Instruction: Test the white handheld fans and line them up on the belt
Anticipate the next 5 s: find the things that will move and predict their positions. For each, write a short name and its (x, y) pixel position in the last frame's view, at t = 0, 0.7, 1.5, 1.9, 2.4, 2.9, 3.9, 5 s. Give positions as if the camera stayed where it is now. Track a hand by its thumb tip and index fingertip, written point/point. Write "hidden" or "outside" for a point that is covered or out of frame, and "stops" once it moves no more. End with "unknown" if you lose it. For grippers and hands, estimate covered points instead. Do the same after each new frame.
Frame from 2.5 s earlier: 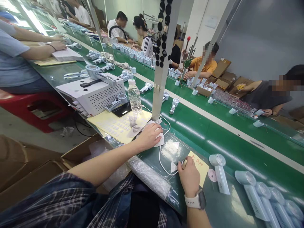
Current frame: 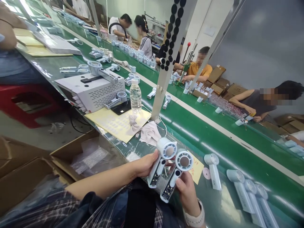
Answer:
white handheld fan: (161, 161) (162, 153) (164, 148) (163, 145) (158, 142) (161, 143) (176, 157) (173, 157)
white handheld fan: (177, 174) (173, 159) (175, 143) (174, 142) (171, 142) (171, 143) (191, 170) (188, 170)
white charging cable: (164, 127) (175, 181) (161, 179) (160, 177) (164, 184) (167, 186) (167, 136) (167, 136)
left hand: (158, 151)/(166, 164) (156, 145)/(167, 154) (154, 143)/(168, 152) (154, 142)/(167, 151) (148, 136)/(162, 149) (148, 143)/(164, 149) (175, 175)/(172, 169) (172, 171)/(172, 167)
right hand: (176, 177)/(170, 167) (182, 173)/(177, 172) (166, 173)/(160, 183) (167, 170)/(161, 180) (168, 170)/(164, 183) (171, 170)/(165, 178) (183, 178)/(183, 171) (182, 178)/(181, 169)

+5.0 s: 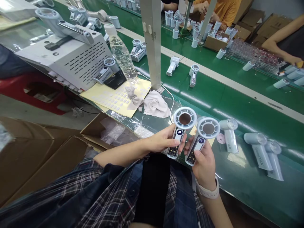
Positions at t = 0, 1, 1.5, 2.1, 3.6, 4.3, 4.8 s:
white handheld fan: (180, 130) (180, 129) (184, 131) (188, 132) (185, 133) (177, 147) (171, 103)
white handheld fan: (201, 139) (203, 141) (199, 141) (204, 141) (200, 142) (203, 159) (259, 148)
left hand: (182, 144)/(183, 137) (185, 141)/(183, 131) (179, 131)/(181, 127) (181, 139)/(183, 129) (183, 140)/(178, 130) (175, 155)/(185, 135) (172, 103)/(164, 86)
right hand: (195, 147)/(193, 139) (196, 143)/(196, 139) (208, 140)/(192, 138) (212, 140)/(201, 137) (203, 136)/(200, 135) (191, 158)/(201, 141) (237, 153)/(244, 136)

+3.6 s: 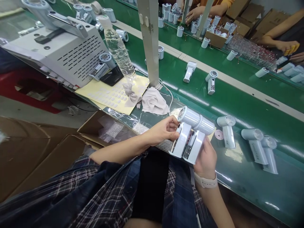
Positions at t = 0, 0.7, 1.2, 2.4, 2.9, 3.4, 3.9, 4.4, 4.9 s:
white handheld fan: (184, 130) (176, 143) (170, 100) (290, 166) stops
white handheld fan: (198, 138) (201, 154) (255, 142) outside stops
white handheld fan: (190, 71) (190, 71) (190, 71) (190, 71) (198, 58) (181, 90) (171, 76) (174, 76) (171, 74)
white handheld fan: (211, 81) (211, 81) (211, 81) (211, 81) (211, 62) (200, 99) (190, 87) (190, 83) (188, 83)
white charging cable: (171, 101) (171, 101) (171, 101) (171, 101) (171, 101) (171, 101) (168, 137) (168, 133) (171, 132)
left hand: (182, 136)/(176, 126) (174, 150)/(184, 130) (170, 98)/(163, 82) (195, 116)/(199, 109) (193, 97)/(193, 96) (179, 91)/(193, 107) (169, 83)/(186, 98) (170, 90)/(186, 101) (164, 81)/(182, 98)
right hand: (202, 132)/(198, 131) (190, 154)/(200, 137) (235, 148)/(242, 131) (260, 95)/(267, 93) (198, 76)/(202, 73) (201, 121)/(203, 114) (179, 128)/(179, 128) (184, 119)/(181, 127) (188, 118)/(186, 129)

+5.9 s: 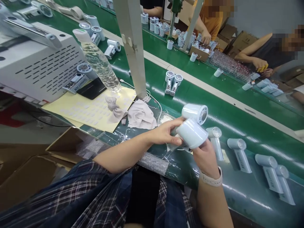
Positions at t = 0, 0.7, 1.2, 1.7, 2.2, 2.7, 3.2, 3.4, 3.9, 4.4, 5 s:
white handheld fan: (191, 116) (185, 119) (185, 119) (185, 120) (185, 121) (184, 118) (184, 119) (184, 119) (168, 114) (161, 115) (174, 121)
white handheld fan: (192, 135) (204, 129) (202, 130) (200, 131) (201, 132) (202, 130) (199, 127) (199, 128) (188, 115) (185, 118) (189, 121)
white wiping cloth: (141, 115) (141, 115) (141, 115) (141, 115) (141, 115) (141, 115) (141, 115) (141, 115) (141, 115) (195, 123) (185, 130)
left hand: (182, 140)/(189, 129) (188, 132)/(185, 124) (187, 132)/(184, 125) (187, 129)/(184, 123) (187, 129)/(186, 122) (186, 131)/(184, 122) (186, 130)/(185, 121) (186, 129)/(184, 122) (156, 107)/(174, 122) (151, 101)/(170, 122) (165, 110)/(176, 128)
right hand: (187, 141)/(190, 129) (199, 137)/(196, 133) (196, 137)/(195, 133) (195, 137)/(194, 134) (195, 134)/(194, 132) (197, 133)/(195, 134) (200, 134)/(194, 131) (200, 132)/(194, 131) (200, 109)/(192, 110) (189, 114)/(186, 117) (183, 130)/(179, 132)

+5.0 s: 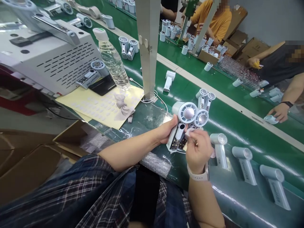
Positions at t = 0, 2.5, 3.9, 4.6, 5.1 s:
white handheld fan: (182, 125) (59, 175) (70, 129) outside (12, 132)
white handheld fan: (196, 125) (89, 164) (93, 122) (20, 135) (38, 119)
white wiping cloth: (190, 134) hidden (158, 141) stops
clear plastic water bottle: (113, 61) (111, 60) (180, 190) (119, 64) (119, 62)
left hand: (174, 112)/(182, 131) (30, 176)/(78, 173) (34, 131)/(91, 131) outside/(25, 149) outside/(47, 133)
right hand: (190, 134)/(186, 136) (102, 62)/(114, 46) (177, 159)/(168, 180) (112, 67)/(128, 54) (117, 74)/(129, 61)

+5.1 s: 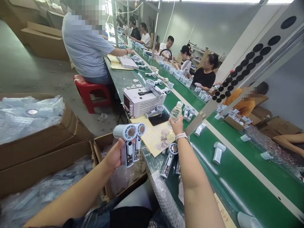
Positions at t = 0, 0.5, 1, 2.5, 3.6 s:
white handheld fan: (128, 142) (141, 145) (190, 177) (208, 196) (226, 220)
white handheld fan: (139, 139) (152, 145) (203, 184) (223, 203) outside
white wiping cloth: (181, 191) (191, 185) (209, 191) hidden hidden
left hand: (122, 139)/(133, 148) (135, 140)/(147, 149) (183, 163)/(190, 186) (209, 196)/(205, 205) (231, 223)/(229, 204)
right hand: (169, 119)/(179, 114) (195, 172)/(194, 170) (202, 193)/(197, 190) (212, 215)/(210, 200) outside

